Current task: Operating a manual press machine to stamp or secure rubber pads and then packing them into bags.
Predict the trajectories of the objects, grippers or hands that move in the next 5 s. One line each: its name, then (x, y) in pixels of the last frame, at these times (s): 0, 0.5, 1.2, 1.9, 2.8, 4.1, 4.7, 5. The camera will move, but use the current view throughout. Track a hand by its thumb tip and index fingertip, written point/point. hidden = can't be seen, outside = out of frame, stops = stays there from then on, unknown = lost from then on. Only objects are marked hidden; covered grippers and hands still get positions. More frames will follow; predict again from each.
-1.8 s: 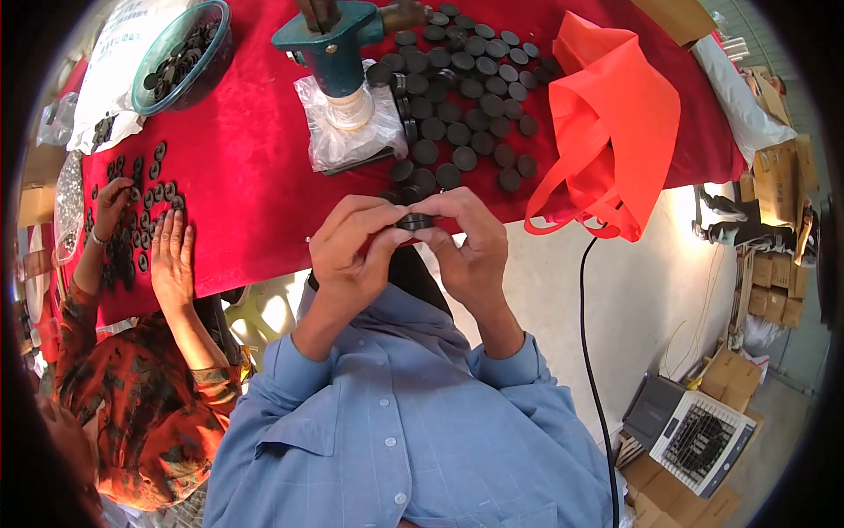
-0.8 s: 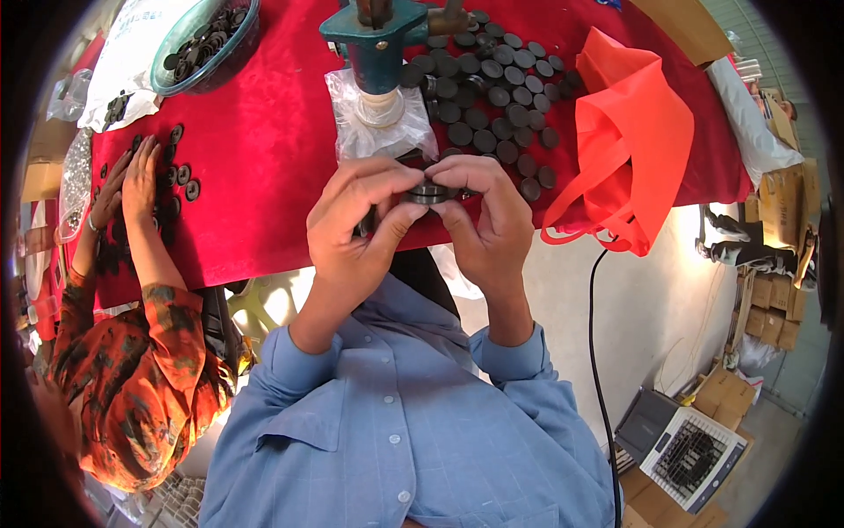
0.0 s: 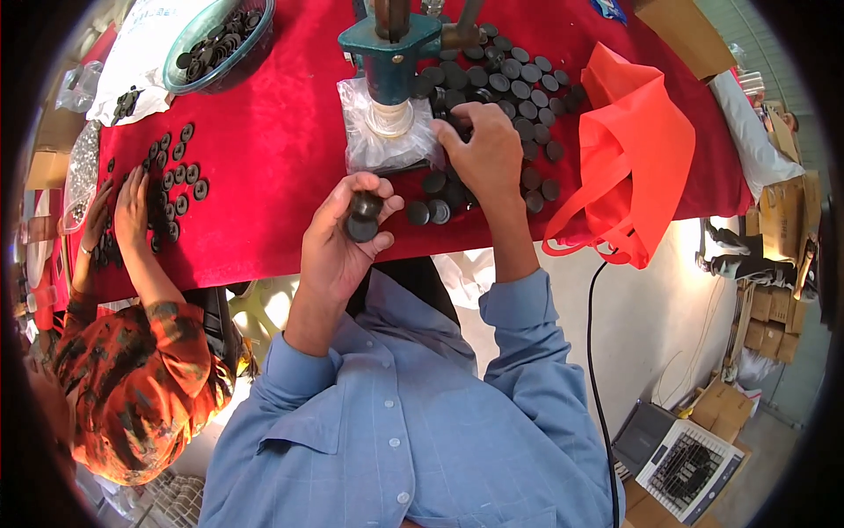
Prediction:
white woven sack: (464, 277) (464, 277) (464, 277) (464, 277) (464, 277) (464, 277) (512, 251) (519, 250)
round black rubber pad: (360, 227) (359, 201) (376, 239) hidden hidden hidden hidden hidden
round black rubber pad: (367, 205) (370, 194) (386, 234) hidden hidden hidden hidden hidden
round black rubber pad: (459, 125) (444, 150) (428, 220) hidden hidden hidden hidden hidden
handful of black rubber pads: hidden hidden hidden (486, 190) (501, 195) (480, 270) hidden hidden
left hand: (342, 183)/(371, 177) (407, 188)/(400, 160) (420, 232)/(408, 212) (470, 216)/(451, 163) (488, 213)/(506, 180) (479, 272)/(482, 256) (362, 221)/(368, 201) (291, 224)/(300, 199)
right hand: (441, 123)/(458, 115) (452, 164)/(455, 144) (432, 226)/(431, 205) (500, 207)/(534, 166) (504, 212)/(514, 166) (488, 262)/(477, 256) (475, 244)/(471, 250) (466, 223)/(458, 220)

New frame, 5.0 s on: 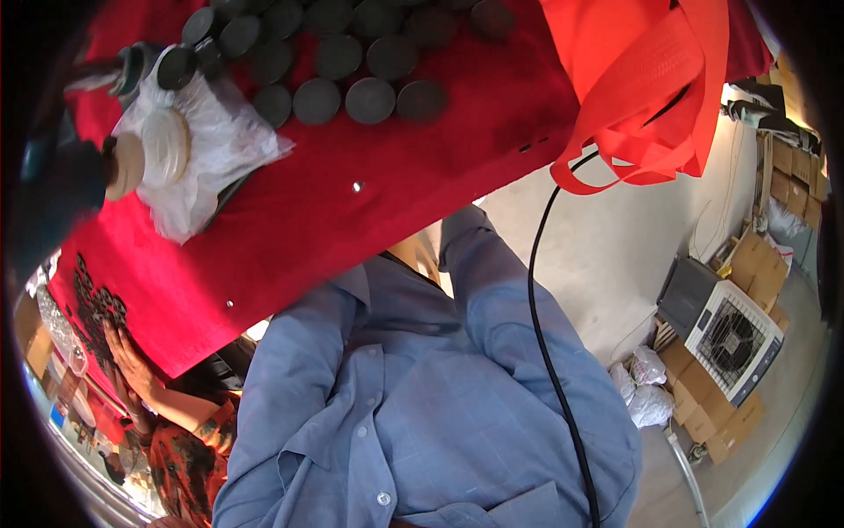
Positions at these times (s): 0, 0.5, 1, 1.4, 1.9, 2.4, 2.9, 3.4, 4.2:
white woven sack: (429, 213) (434, 215) (441, 216) (449, 288) (381, 383) (356, 425) (374, 445) (355, 451) (332, 447)
handful of black rubber pads: (394, 100) (394, 100) (394, 100) (394, 100) (370, 117) (438, 218) hidden hidden hidden
handful of black rubber pads: hidden hidden hidden hidden hidden hidden outside (365, 80) hidden
left hand: (219, 247)/(211, 219) (101, 323)/(91, 303) (254, 218)/(248, 201) (358, 174)/(362, 173) (334, 199)/(347, 189) (338, 223)/(354, 205) (343, 235)/(355, 210) (344, 230)/(356, 209) (337, 232)/(350, 211)
right hand: (416, 125)/(405, 123) (469, 157)/(462, 149) (442, 142)/(438, 132) (452, 146)/(453, 95) (343, 137)/(335, 100) (407, 213)/(411, 208) outside (346, 102)/(345, 51) (362, 204)/(344, 155)

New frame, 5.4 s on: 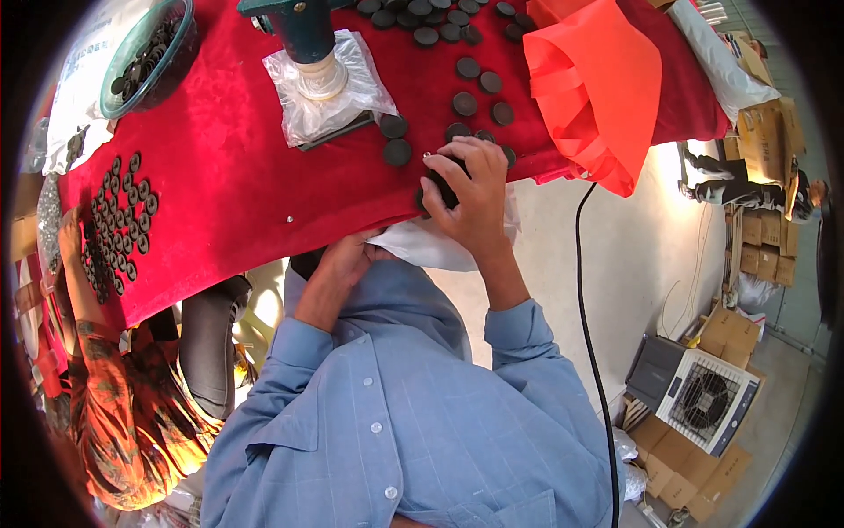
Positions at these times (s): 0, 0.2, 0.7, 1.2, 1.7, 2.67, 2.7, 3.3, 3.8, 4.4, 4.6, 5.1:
white woven sack: (425, 244) (419, 243) (443, 235) (438, 242) (421, 245) (443, 237) (442, 238) (442, 236) (428, 245) (416, 247) stops
handful of black rubber pads: (476, 100) (476, 100) (467, 114) (470, 167) hidden hidden hidden hidden hidden hidden hidden hidden
handful of black rubber pads: hidden hidden hidden hidden hidden (445, 16) (445, 16) (440, 25) (454, 165) hidden hidden hidden
right hand: (429, 181)/(432, 161) (436, 195)/(443, 175) (443, 115)/(448, 78) (454, 172)/(460, 153) (440, 208)/(451, 180) (470, 94)/(492, 67) (471, 69)/(498, 40) (425, 30)/(441, 8) (431, 177)/(437, 154) (427, 201)/(437, 180) (374, 163)/(372, 141) (453, 182)/(449, 173)

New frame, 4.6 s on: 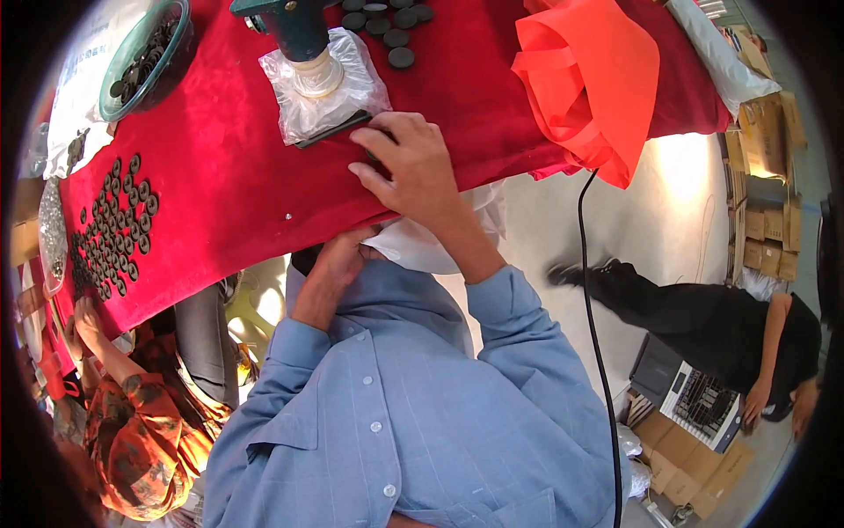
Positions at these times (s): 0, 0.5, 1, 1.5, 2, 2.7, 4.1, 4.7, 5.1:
white woven sack: (415, 244) (420, 244) (433, 243) (435, 237) (413, 245) (423, 244) (421, 239) (425, 244) (421, 246)
handful of black rubber pads: (393, 24) (393, 24) (399, 23) (437, 92) (450, 164) hidden hidden hidden hidden
handful of black rubber pads: hidden hidden hidden (346, 19) (346, 19) (346, 19) (342, 22) (411, 142) (430, 165)
left hand: (375, 225)/(386, 209) (376, 228)/(388, 216) (377, 237)/(384, 222) (369, 230)/(381, 216) (370, 227)/(384, 211) (366, 232)/(376, 218) (362, 232)/(371, 219) (369, 228)/(379, 212) (369, 230)/(380, 214)
right hand: (370, 159)/(368, 137) (450, 177)/(446, 168) outside (417, 98)/(427, 76) (422, 189)/(439, 158) (459, 154)/(467, 140) (332, 35)/(324, 25) (380, 177)/(388, 132) (404, 186)/(412, 160)

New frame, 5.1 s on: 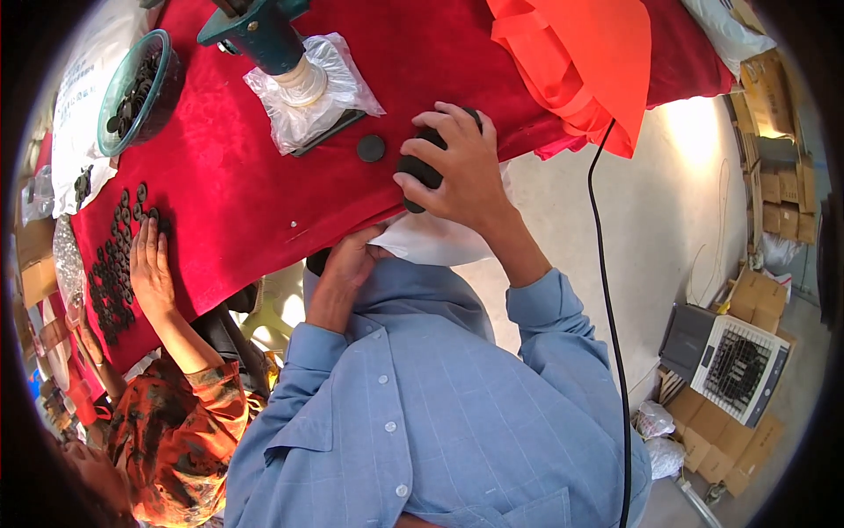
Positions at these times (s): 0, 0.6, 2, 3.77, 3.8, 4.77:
white woven sack: (433, 238) (416, 238) (448, 219) (454, 196) (460, 197) (451, 207)
handful of black rubber pads: (427, 156) (440, 196) hidden hidden hidden hidden
left hand: (378, 226)/(388, 209) (381, 225)/(391, 205) (355, 229)/(360, 221) (393, 194)/(385, 192) (394, 193)/(386, 191) (403, 171)/(399, 159)
right hand: (405, 179)/(410, 153) (435, 213)/(434, 189) (513, 161)/(524, 137) (518, 169)/(528, 164) (514, 169)/(525, 164) (429, 166)/(431, 134)

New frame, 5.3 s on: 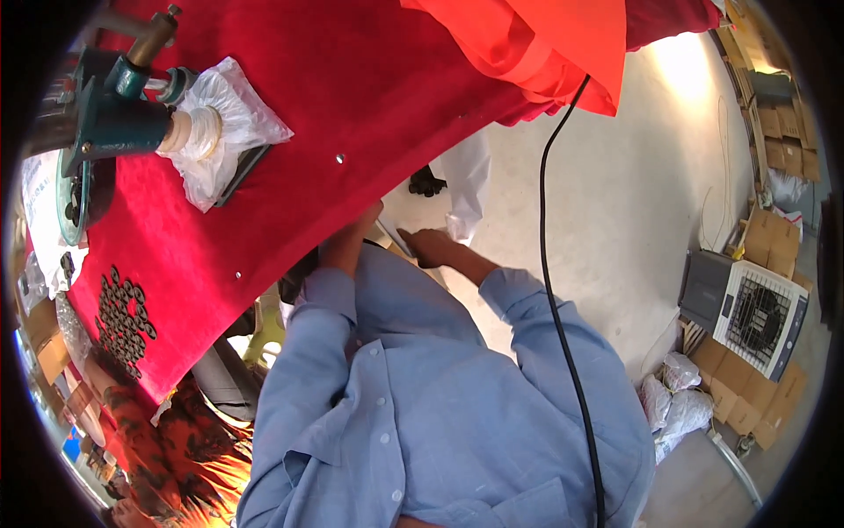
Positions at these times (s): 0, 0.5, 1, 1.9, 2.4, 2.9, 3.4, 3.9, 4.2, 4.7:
white woven sack: (435, 191) (490, 181) (449, 188) (443, 198) (438, 196) (437, 181) (437, 187) (432, 206) (426, 213) (426, 213)
left hand: (373, 191)/(368, 182) (374, 189)/(367, 180) (371, 202)/(362, 185) (382, 197)/(365, 171) (374, 195)/(364, 172) (355, 183)/(342, 166) (382, 190)/(357, 164) (369, 190)/(365, 174) (369, 189)/(363, 171) (263, 303)/(259, 291)
right hand: (420, 266)/(403, 231) (475, 159)/(480, 145) (416, 222)/(422, 196) (455, 160)/(458, 141) (447, 134)/(442, 117) (392, 149)/(396, 140) (383, 159)/(382, 150) (419, 131)/(412, 114) (400, 210)/(392, 205) (285, 184)/(264, 175)

